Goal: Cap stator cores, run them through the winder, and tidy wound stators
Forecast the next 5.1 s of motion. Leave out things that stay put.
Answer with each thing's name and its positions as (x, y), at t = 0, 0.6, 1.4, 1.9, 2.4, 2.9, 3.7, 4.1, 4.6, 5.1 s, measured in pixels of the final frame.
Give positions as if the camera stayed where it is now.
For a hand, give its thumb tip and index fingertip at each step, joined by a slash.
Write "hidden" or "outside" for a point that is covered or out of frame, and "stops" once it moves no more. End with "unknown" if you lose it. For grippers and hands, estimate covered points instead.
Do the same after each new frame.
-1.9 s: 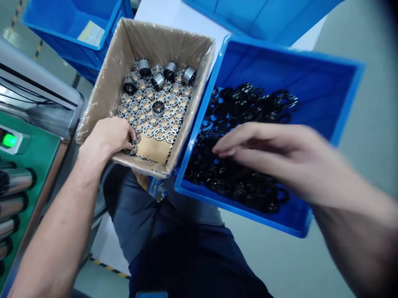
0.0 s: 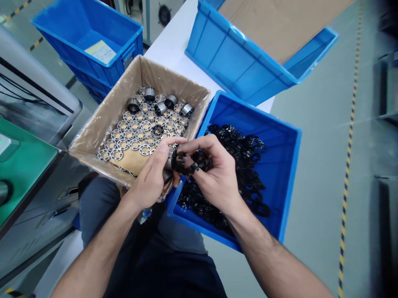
silver stator cores: (170, 161) (172, 160) (165, 157) (172, 159) (175, 160) (157, 159) (169, 157) (176, 160) (157, 153) (163, 153)
handful of black plastic caps: (192, 161) (192, 163) (207, 158) (200, 159) (199, 163) (207, 159) (193, 158) (181, 161) hidden hidden
left hand: (167, 141)/(183, 144) (169, 143)/(184, 145) (176, 139)/(175, 153) (175, 141)/(181, 145) (173, 145)/(185, 150) (167, 166)/(166, 163) (166, 135)/(178, 157) (171, 143)/(186, 151) (182, 138)/(171, 156) (170, 134)/(173, 134)
right hand: (182, 157)/(181, 155) (183, 155)/(178, 156) (185, 155)/(214, 156) (186, 154)/(189, 151) (185, 156)/(180, 155) (200, 149)/(183, 150) (190, 151)/(192, 149) (183, 157)/(180, 158) (202, 146)/(199, 145) (198, 163)/(198, 154)

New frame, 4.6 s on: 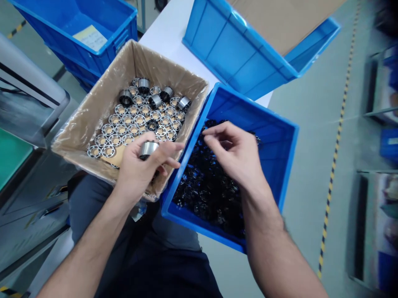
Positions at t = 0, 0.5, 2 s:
silver stator cores: (149, 151) (156, 150) (169, 159)
black plastic caps: hidden (202, 153) (175, 160)
left hand: (175, 134)/(164, 153) (163, 129)/(167, 129) (166, 143)/(177, 142)
right hand: (198, 142)/(195, 141) (193, 159)/(193, 150) (169, 175)/(177, 153)

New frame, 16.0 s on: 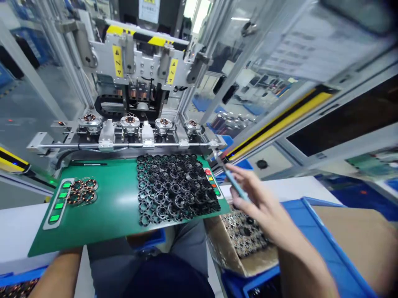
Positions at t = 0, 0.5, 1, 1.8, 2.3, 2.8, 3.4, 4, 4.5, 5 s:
blue-handled cutting pliers: (231, 179) (201, 276) (158, 262) (128, 222) stops
copper-wound stator: (91, 118) (91, 118) (91, 118) (91, 118) (90, 123) (90, 124) (61, 104) (57, 207) hidden hidden
copper-wound stator: (130, 119) (130, 119) (130, 119) (130, 119) (128, 123) (128, 123) (119, 118) hidden hidden hidden
right hand: (228, 197)/(223, 168) outside/(192, 256) (179, 278)/(166, 251) (159, 247)/(148, 241) (123, 133)/(127, 126) (122, 137)/(125, 133) (114, 133)/(118, 133) (120, 179)/(117, 173) (195, 126)/(195, 124) (189, 131)/(191, 130)

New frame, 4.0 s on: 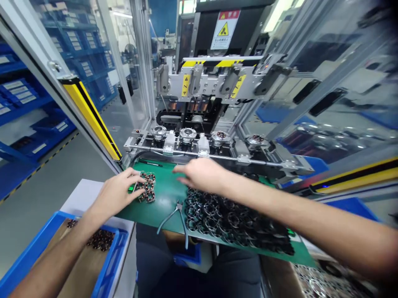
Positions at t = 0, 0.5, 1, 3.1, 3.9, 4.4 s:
copper-wound stator: (220, 136) (221, 131) (220, 131) (191, 151) hidden hidden
copper-wound stator: (257, 140) (259, 135) (257, 135) (241, 289) hidden hidden
left hand: (143, 188)/(145, 184) (225, 138)/(222, 131) (225, 141)/(217, 135) (200, 163)/(189, 167) (178, 222)/(180, 218) (235, 225)/(235, 223)
right hand: (180, 178)/(176, 172) (264, 140)/(264, 137) (254, 144)/(257, 143) outside (224, 238)/(221, 236) (251, 224)/(253, 224)

